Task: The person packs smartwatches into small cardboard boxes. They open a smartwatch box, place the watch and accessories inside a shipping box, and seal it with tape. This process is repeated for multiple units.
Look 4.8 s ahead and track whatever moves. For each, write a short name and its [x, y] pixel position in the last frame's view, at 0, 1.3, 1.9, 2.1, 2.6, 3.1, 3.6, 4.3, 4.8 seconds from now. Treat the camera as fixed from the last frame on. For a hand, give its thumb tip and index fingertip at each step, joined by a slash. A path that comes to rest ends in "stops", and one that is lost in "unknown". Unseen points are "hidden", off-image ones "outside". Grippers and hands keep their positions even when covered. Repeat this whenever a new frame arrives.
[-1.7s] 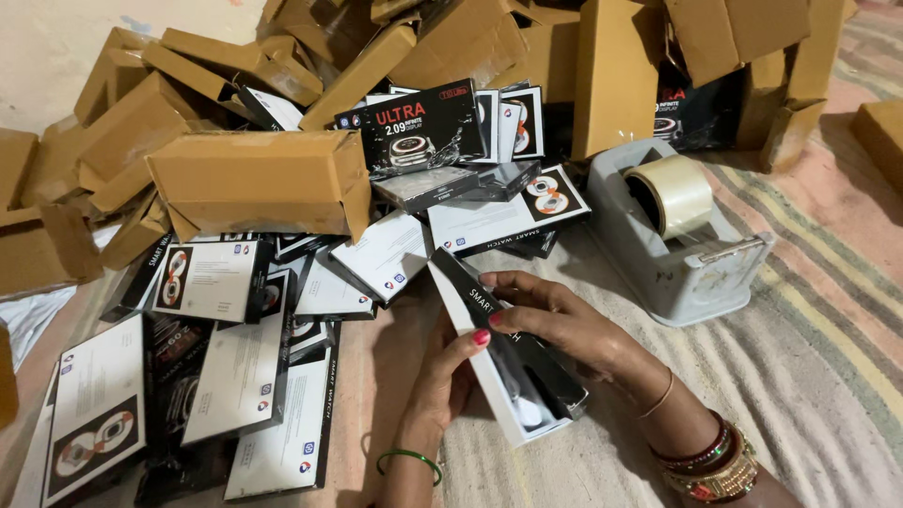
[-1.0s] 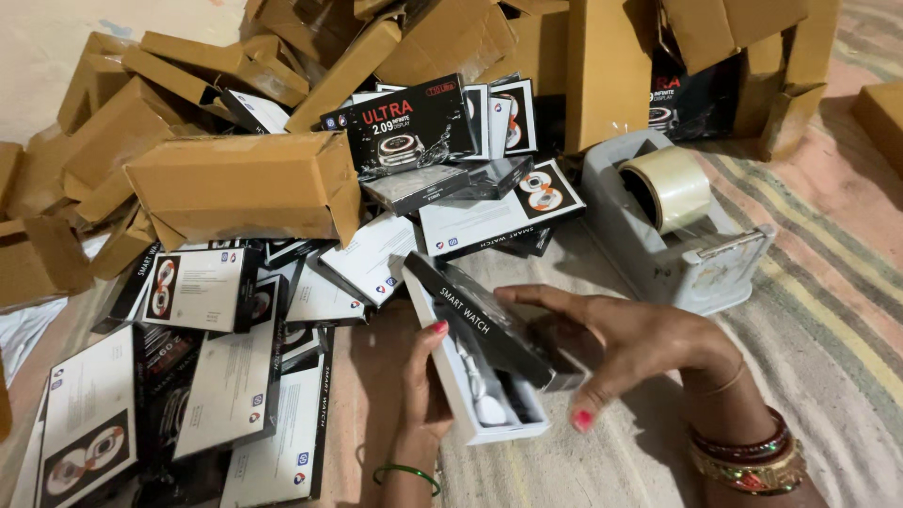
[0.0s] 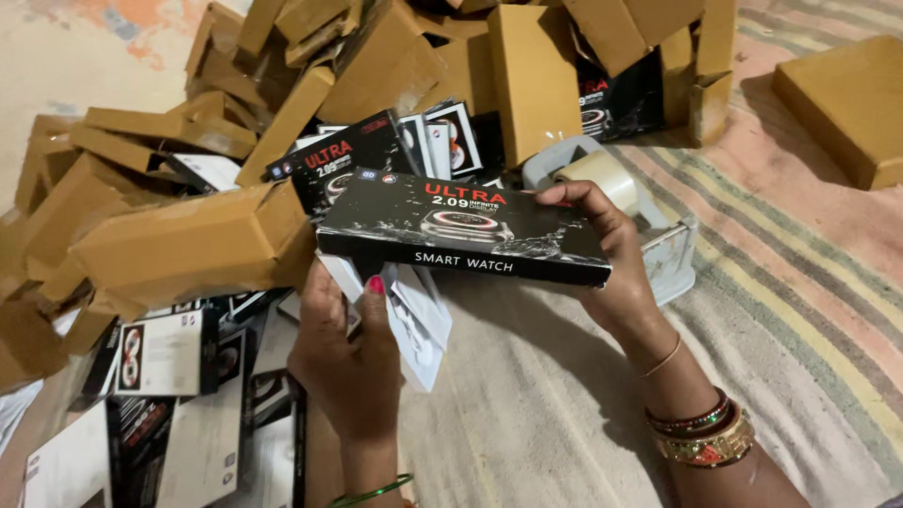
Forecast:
black smartwatch box lid: [463, 230] [380, 388] [118, 334] [223, 290] [301, 287] [314, 251] [263, 260] [276, 261] [296, 252]
white smartwatch box tray: [402, 313] hidden [324, 367] [347, 370] [375, 378] [407, 383] [381, 375] [382, 375] [402, 388]
black ribbed watch strap: hidden hidden [434, 429] [427, 442] [482, 304] [393, 345] [388, 354] [388, 358] [407, 366]
black watch strap with buckle: hidden hidden hidden [488, 321] [486, 318] [484, 316] [483, 314] [514, 261] [418, 346]
white charging cable: [406, 313] hidden [405, 381] [398, 375] stops
left hand: [371, 296]/[339, 263] [309, 375]/[258, 375] [185, 366]/[178, 368] [212, 361]/[205, 361] [253, 346]/[242, 336] [299, 320]/[292, 329] [261, 327]/[264, 349] [265, 327]/[264, 341] [284, 323]/[276, 328]
right hand: [532, 245]/[543, 202] [478, 391]/[487, 287] [474, 355]/[469, 348] [444, 443]/[437, 423] [500, 293]/[490, 269] [459, 363]/[441, 351] [494, 300]/[479, 286] [480, 270]/[481, 245] [437, 351]/[442, 348]

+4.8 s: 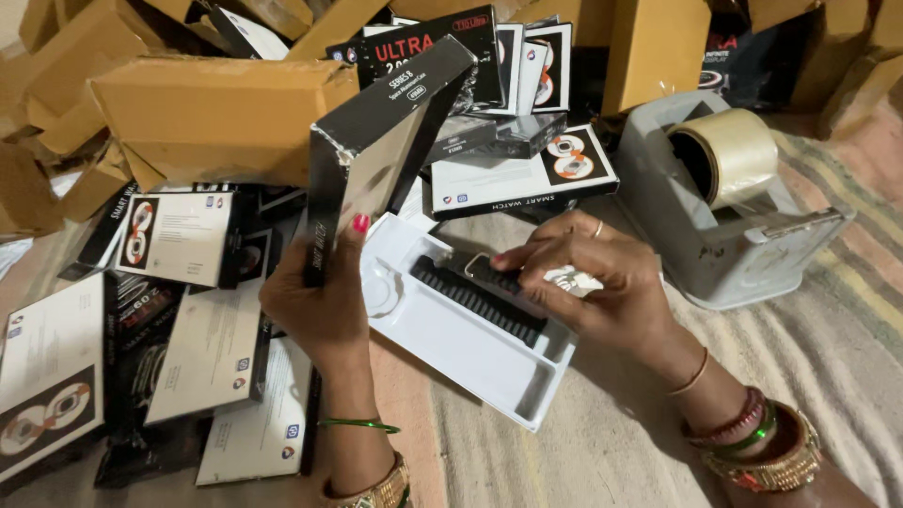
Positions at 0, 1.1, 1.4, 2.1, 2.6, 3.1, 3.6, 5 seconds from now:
black smartwatch box lid: [384, 148] [273, 178] [326, 166] [407, 171] [519, 185] [558, 194] [412, 160] [408, 163]
white smartwatch box tray: [466, 322] [396, 316] [419, 315] [468, 329] [540, 355] [541, 381] [468, 340] [466, 336]
black ribbed watch strap: [477, 301] [445, 305] [463, 311] [512, 334] [579, 360] [579, 395] [519, 348] [516, 343]
black watch strap with buckle: [505, 279] [390, 284] [408, 285] [462, 297] [549, 329] [551, 357] [470, 305] [468, 305]
smartwatch body: hidden [527, 343] [562, 346] [621, 192] [515, 283] [481, 311] [390, 300] [391, 301]
white charging cable: [567, 281] [567, 281] [567, 281] [567, 281] [567, 281] [567, 281] [567, 281] [478, 369]
left hand: [356, 224]/[344, 228] [275, 241]/[259, 246] [304, 239]/[286, 250] [375, 242]/[355, 243] [465, 245]/[462, 234] [480, 254]/[484, 250] [372, 239]/[375, 267] [366, 235]/[373, 268]
right hand: [526, 289]/[533, 287] [536, 391]/[506, 341] [564, 376]/[528, 339] [666, 131]/[607, 159] [522, 294]/[523, 247] [503, 304]/[488, 269] [571, 248]/[567, 237] [585, 254]/[582, 231]

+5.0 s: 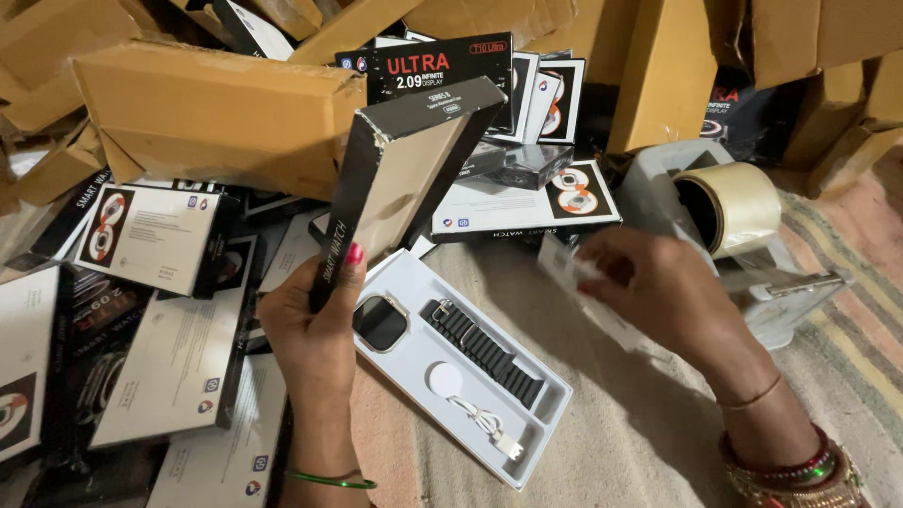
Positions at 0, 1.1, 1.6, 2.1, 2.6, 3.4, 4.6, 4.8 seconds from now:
black smartwatch box lid: [409, 176] [437, 175] [517, 258] [478, 272] [425, 279] [402, 290] [406, 265] [411, 257]
white smartwatch box tray: [459, 367] [505, 326] [534, 343] [516, 371] [463, 356] [431, 384] [443, 370] [446, 369]
smartwatch body: [380, 323] [413, 300] hidden hidden hidden hidden hidden hidden
white charging cable: [473, 409] [505, 355] [522, 346] [505, 377] hidden hidden hidden hidden
white paper manual: [590, 289] [524, 299] hidden hidden hidden hidden hidden hidden
left hand: [358, 251]/[362, 286] [399, 260]/[397, 244] [460, 299]/[446, 271] [390, 311]/[425, 245] [346, 302]/[391, 224] [281, 293]/[368, 247] [327, 285]/[398, 209] [351, 286]/[405, 216]
right hand: [587, 284]/[584, 260] [613, 217]/[529, 264] [645, 208]/[590, 224] [618, 238]/[574, 233] [534, 345]/[521, 268] [511, 423]/[503, 320] [520, 357]/[508, 318] [518, 351]/[515, 308]

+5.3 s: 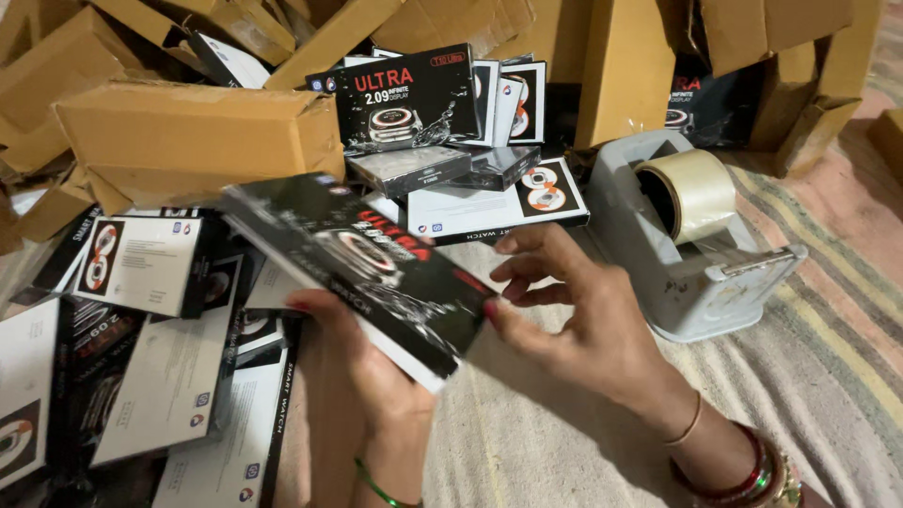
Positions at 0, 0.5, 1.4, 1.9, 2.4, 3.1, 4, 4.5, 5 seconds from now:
black smartwatch box lid: [363, 268] [384, 251] [399, 260] [395, 275] [416, 263] [515, 263] [529, 262] [547, 255] [849, 183]
white smartwatch box tray: [381, 343] [377, 286] [414, 335] hidden hidden hidden hidden hidden hidden
brown cardboard shipping box: [202, 148] [202, 148] [202, 148] [202, 148] [202, 148] [202, 148] [186, 140] [187, 67] [465, 327]
left hand: [326, 291]/[378, 235] [337, 282]/[387, 236] [337, 285]/[385, 236] [403, 274]/[407, 239] [454, 298]/[424, 251] [392, 263]/[374, 236] [302, 125]/[269, 111] outside/[71, 0] [304, 321]/[318, 311]
right hand: [492, 315]/[499, 256] [484, 361]/[488, 255] [468, 384]/[475, 300] [456, 396]/[473, 291] [528, 260]/[513, 254] [597, 205]/[581, 224] [609, 222]/[602, 227] [632, 219]/[627, 226] outside

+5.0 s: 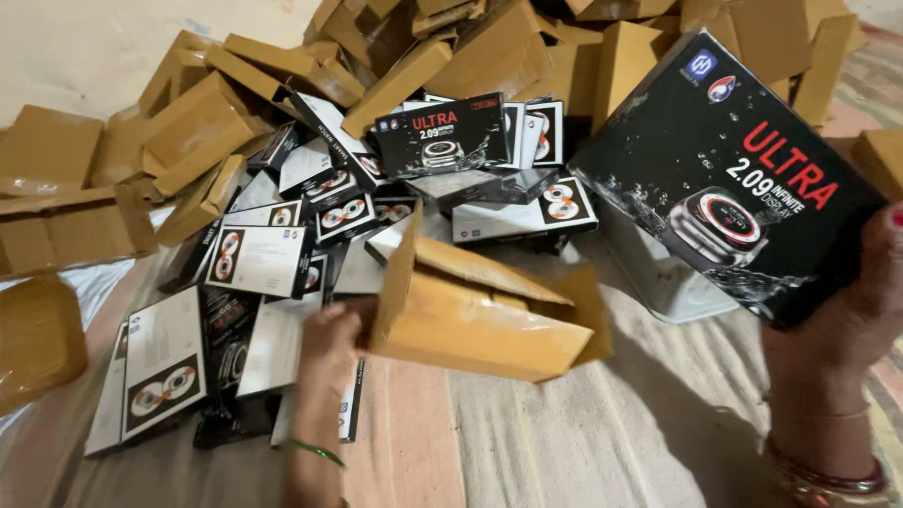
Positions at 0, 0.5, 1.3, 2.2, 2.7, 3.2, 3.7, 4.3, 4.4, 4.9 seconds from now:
black smartwatch box lid: [734, 183] [632, 259] [547, 303] [516, 307] [504, 278] stops
brown cardboard shipping box: [483, 310] [481, 332] [483, 312] [508, 298] [529, 303] [526, 295] [516, 290] [523, 298] [521, 289] [509, 294]
left hand: [355, 306]/[365, 299] [346, 291]/[336, 283] [441, 334]/[431, 251] [476, 326]/[474, 284] [490, 305]/[484, 265] [484, 306]/[474, 243] [481, 322]/[475, 273] [492, 333]/[500, 248] [508, 339]/[509, 232] [471, 295]/[461, 220]
right hand: [887, 221]/[828, 172] [723, 225]/[744, 220] [582, 256]/[609, 218] [558, 302]/[557, 260] [582, 354]/[570, 324] [582, 318]/[575, 298] [564, 276]/[564, 211] [619, 285]/[620, 263] [608, 294]/[598, 284] [559, 330]/[596, 272]

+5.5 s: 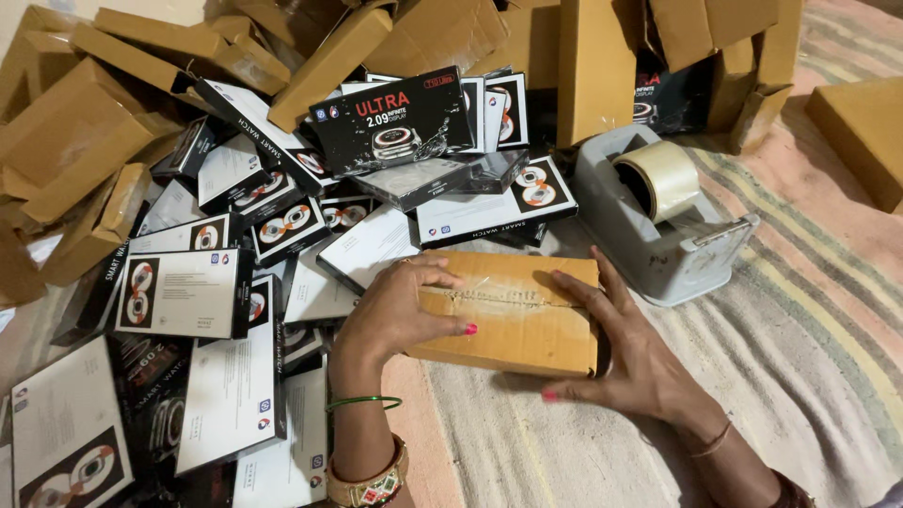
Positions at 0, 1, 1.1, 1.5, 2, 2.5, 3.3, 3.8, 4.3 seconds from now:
brown cardboard shipping box: [505, 313] [508, 307] [508, 305] [503, 310] [500, 311] [491, 314] [480, 323] [512, 310] [502, 314]
strip of clear tape: hidden [685, 214] [684, 218] [715, 227] [741, 254] [494, 290] [460, 300] [468, 306] [477, 311]
left hand: [465, 334]/[457, 285] [503, 378]/[493, 305] [504, 375]/[494, 302] [504, 377]/[492, 305] [489, 378]/[478, 297] [484, 379]/[466, 309] [483, 380]/[413, 232] [482, 391]/[419, 260] [522, 355]/[432, 273]
right hand: [553, 392]/[559, 274] [696, 218]/[719, 226] [703, 218]/[708, 236] [769, 237]/[765, 240] [760, 264]/[765, 258] [537, 301]/[534, 283] [467, 280]/[481, 208] [435, 323]/[436, 256] [490, 298]/[513, 232]

